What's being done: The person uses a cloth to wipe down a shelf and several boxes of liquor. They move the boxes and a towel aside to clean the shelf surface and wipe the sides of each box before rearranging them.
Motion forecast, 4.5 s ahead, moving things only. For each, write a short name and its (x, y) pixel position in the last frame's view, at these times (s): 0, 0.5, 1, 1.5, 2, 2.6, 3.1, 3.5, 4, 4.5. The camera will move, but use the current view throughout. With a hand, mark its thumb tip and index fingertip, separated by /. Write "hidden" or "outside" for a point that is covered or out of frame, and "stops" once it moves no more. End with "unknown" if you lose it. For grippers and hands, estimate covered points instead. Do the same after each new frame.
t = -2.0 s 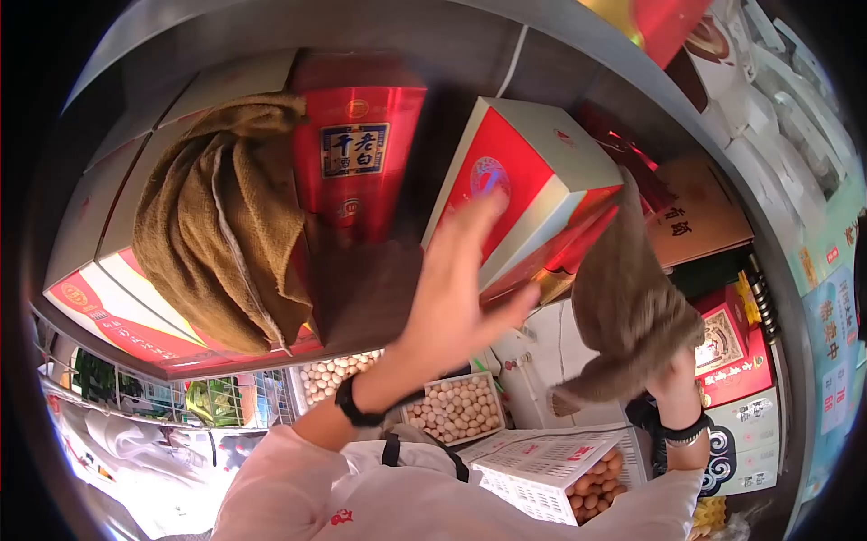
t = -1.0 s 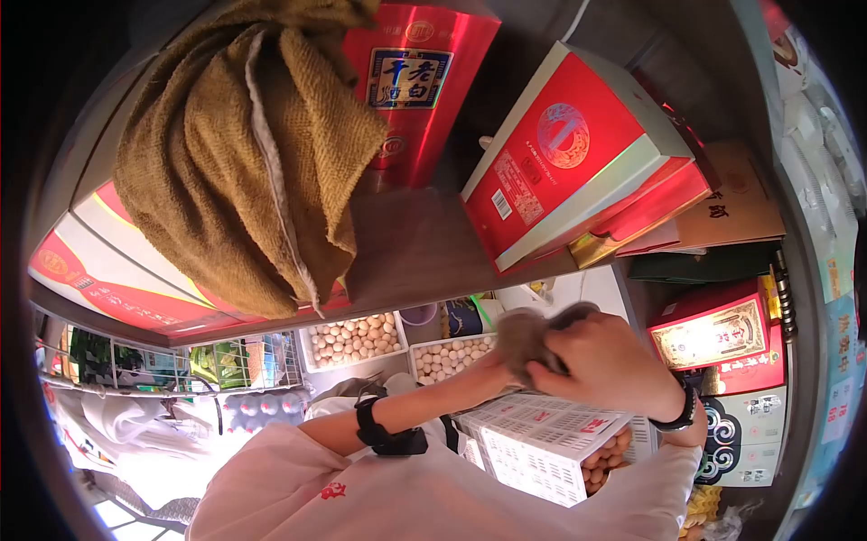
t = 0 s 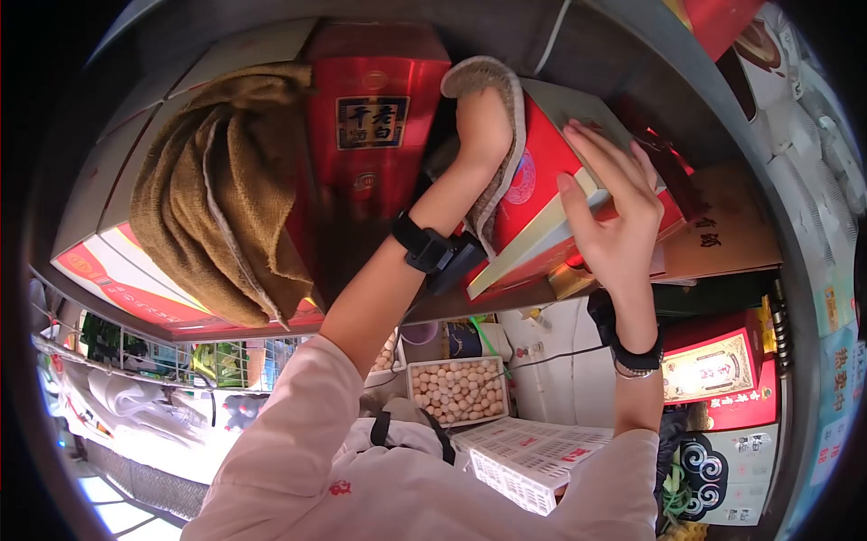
small gray-brown cloth: (499, 142) (432, 206) (512, 194) (434, 215) (478, 209) (531, 124) (503, 118) (492, 59) (565, 122) (614, 162)
red and pale gray liquor box: (555, 183) (538, 188) (598, 163) (544, 165) (561, 143) (557, 186) stops
left hand: (485, 82)/(503, 81) (466, 228)/(459, 180) (541, 217)/(568, 185) (460, 252)/(475, 209) (522, 243)/(535, 204) (554, 97)/(552, 89) (543, 110)/(555, 93) (564, 88)/(587, 69) (570, 145)/(601, 111) (632, 245)/(663, 169)
right hand: (567, 178)/(571, 136) (592, 206)/(577, 152) (657, 173)/(628, 139) (558, 133)/(550, 103) (560, 136)/(556, 99) (625, 150)/(666, 87) (722, 173)/(691, 98) (737, 181)/(701, 117) (732, 182)/(706, 120) (730, 185)/(706, 126)

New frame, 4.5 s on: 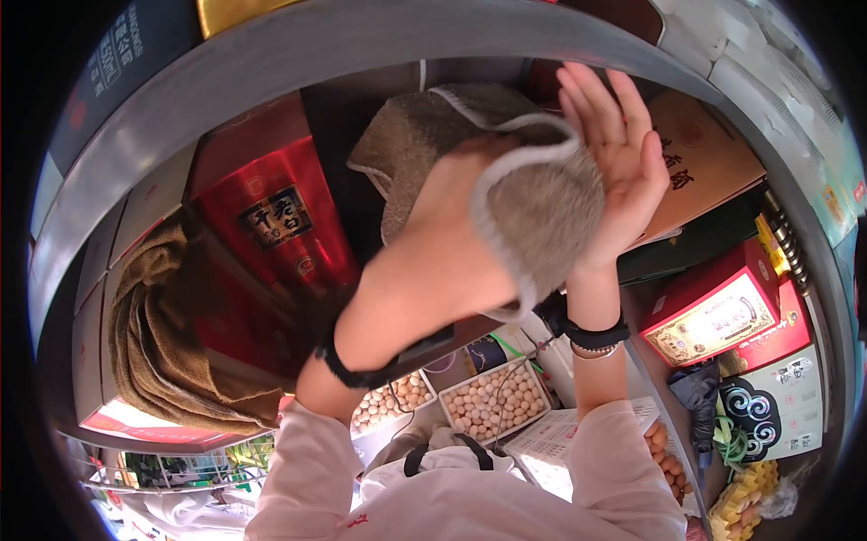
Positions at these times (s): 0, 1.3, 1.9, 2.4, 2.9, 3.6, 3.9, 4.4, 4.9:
small gray-brown cloth: (494, 176) (337, 300) (556, 362) (501, 234) (457, 337) (388, 324) (412, 286) (436, 341) (425, 398)
red and pale gray liquor box: (483, 201) (483, 201) (483, 201) (483, 201) (483, 201) (483, 201) (470, 197) (465, 203) (451, 276)
left hand: (555, 260)/(558, 155) (378, 311)/(371, 294) (446, 437)/(448, 404) (411, 414)/(414, 388) (422, 410)/(426, 380) (373, 303)/(351, 276) (409, 252)/(389, 241) (442, 343)/(427, 320) (412, 398)/(414, 367)
right hand: (661, 131)/(606, 67) (511, 354)/(487, 277) (606, 338)/(590, 312) (446, 279)/(487, 231) (456, 366)/(451, 335) (510, 332)/(490, 275) (461, 221)/(490, 155) (457, 216)/(492, 157) (570, 280)/(595, 210)

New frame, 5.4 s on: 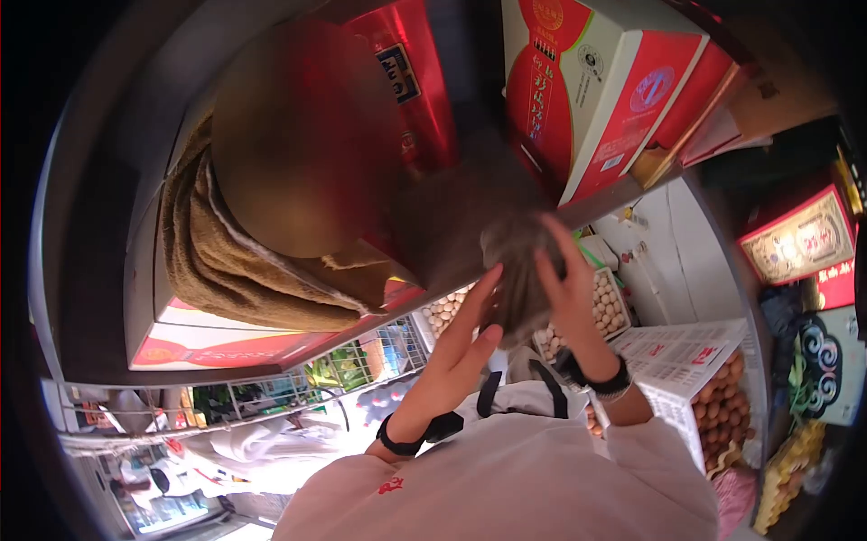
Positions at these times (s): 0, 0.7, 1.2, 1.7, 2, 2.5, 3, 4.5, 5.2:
small gray-brown cloth: (518, 277) (454, 216) (429, 230) (489, 237) (457, 223) (441, 215) (477, 288) (503, 225) (530, 244)
left hand: (499, 327)/(494, 270) (435, 380)/(450, 364) (445, 394)/(461, 381) (443, 392)/(455, 380) (439, 395)/(451, 384) (434, 404)/(447, 391) (426, 409)/(438, 397) (421, 407)/(432, 395) (407, 410)/(418, 399)
right hand: (536, 253)/(540, 213) (451, 236)/(459, 203) (417, 235)/(402, 200) (489, 246)/(484, 209) (453, 234)/(453, 189) (433, 213)/(428, 182) (488, 286)/(465, 264) (485, 218)/(494, 180) (537, 239)/(549, 214)

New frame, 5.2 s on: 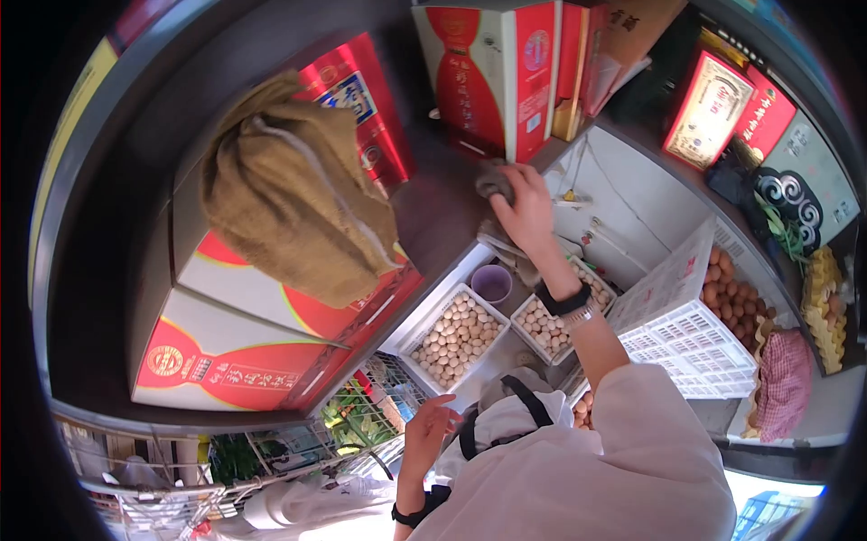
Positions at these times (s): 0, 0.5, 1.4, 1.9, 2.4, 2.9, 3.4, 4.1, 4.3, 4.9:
small gray-brown cloth: (496, 203) (444, 269) (534, 189) (606, 149) (557, 170) (574, 152) (505, 221) (421, 212) (429, 211) (487, 200)
left hand: (446, 412)/(452, 397) (476, 400)/(485, 387) (499, 363)/(506, 356) (492, 327)/(501, 317) (455, 260)/(458, 248) (458, 232)/(450, 216) (480, 268)/(485, 251) (403, 294)/(383, 281) (408, 286)/(382, 281) (414, 299)/(393, 283)
right hand: (499, 197)/(501, 173) (434, 290)/(436, 262) (538, 206)/(528, 183) (613, 138)/(615, 120) (559, 177)/(554, 159) (578, 144)/(571, 130) (507, 224)/(498, 209) (391, 240)/(381, 223) (422, 256)/(407, 243) (453, 232)/(439, 215)

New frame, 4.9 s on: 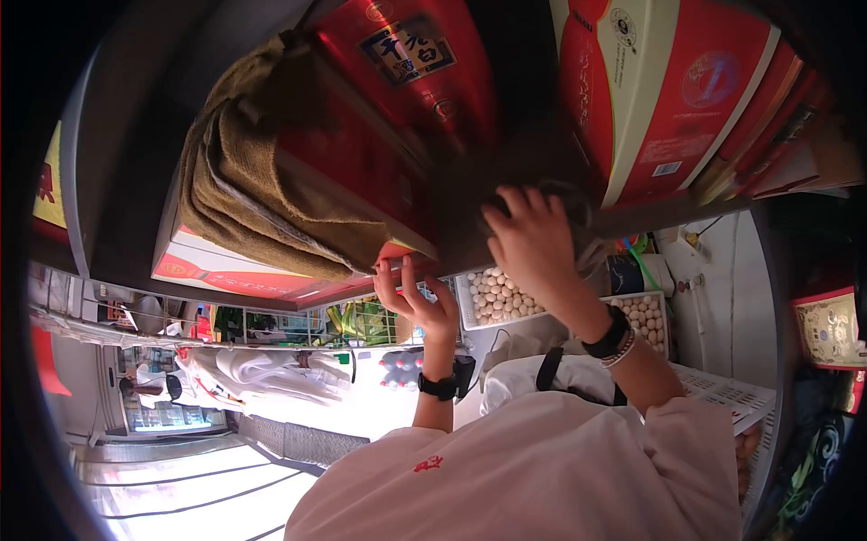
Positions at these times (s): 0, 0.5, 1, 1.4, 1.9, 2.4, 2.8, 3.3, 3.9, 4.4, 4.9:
small gray-brown cloth: (558, 223) (540, 247) (472, 262) (521, 260) (625, 273) (531, 262) (683, 237) (514, 272) (642, 253) (526, 311) (551, 298)
left hand: (421, 280)/(400, 260) (409, 295)/(414, 279) (416, 286)/(396, 280) (409, 291)/(411, 274) (412, 288)/(412, 272) (414, 290)/(410, 276) (418, 276)/(413, 271) (412, 275)/(414, 272) (415, 290)/(413, 272) (415, 333)/(413, 308) (525, 326)/(517, 295)
right hand: (498, 238)/(493, 211) (527, 286)/(511, 266) (425, 306)/(411, 290) (483, 296)/(472, 277) (645, 270)/(641, 233) (511, 284)/(499, 260) (680, 248)/(687, 212) (506, 294)/(492, 262) (648, 249)/(654, 212) (541, 318)/(520, 284) (577, 289)/(565, 249)

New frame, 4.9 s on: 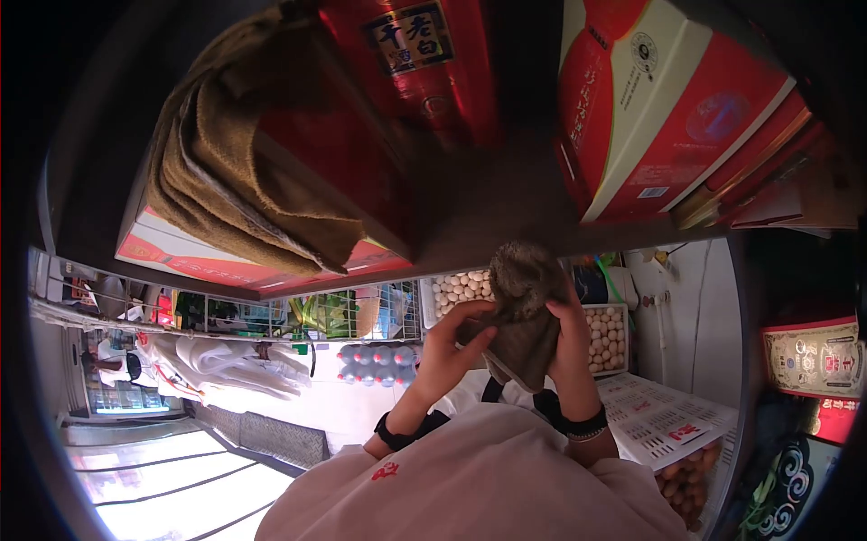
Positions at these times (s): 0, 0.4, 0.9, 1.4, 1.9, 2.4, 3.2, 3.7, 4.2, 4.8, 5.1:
small gray-brown cloth: (523, 308) (490, 306) (466, 347) (516, 328) (439, 326) (415, 341) (448, 260) (457, 216) (452, 267) (482, 316) (520, 327)
shiny red liquor box with blue label: (408, 41) (408, 41) (408, 41) (408, 41) (408, 41) (419, 43) (474, 47) (485, 60) (546, 98) (553, 97) (553, 97)
left hand: (494, 335)/(488, 303) (430, 294)/(427, 275) (409, 331)/(417, 308) (502, 355)/(501, 342) (477, 333)/(484, 319) (436, 316)/(443, 300) (462, 261)/(463, 243) (452, 201)/(464, 179) (481, 292)/(478, 244) (474, 386)/(490, 336) (488, 377)/(493, 356)
right hand: (550, 303)/(540, 261) (541, 329)/(545, 299) (520, 379)/(514, 346) (511, 340)/(504, 309) (449, 335)/(433, 317) (453, 22)/outside outside (511, 91)/(546, 47) (589, 147)/(615, 106) (493, 341)/(493, 305) (501, 329)/(514, 284)

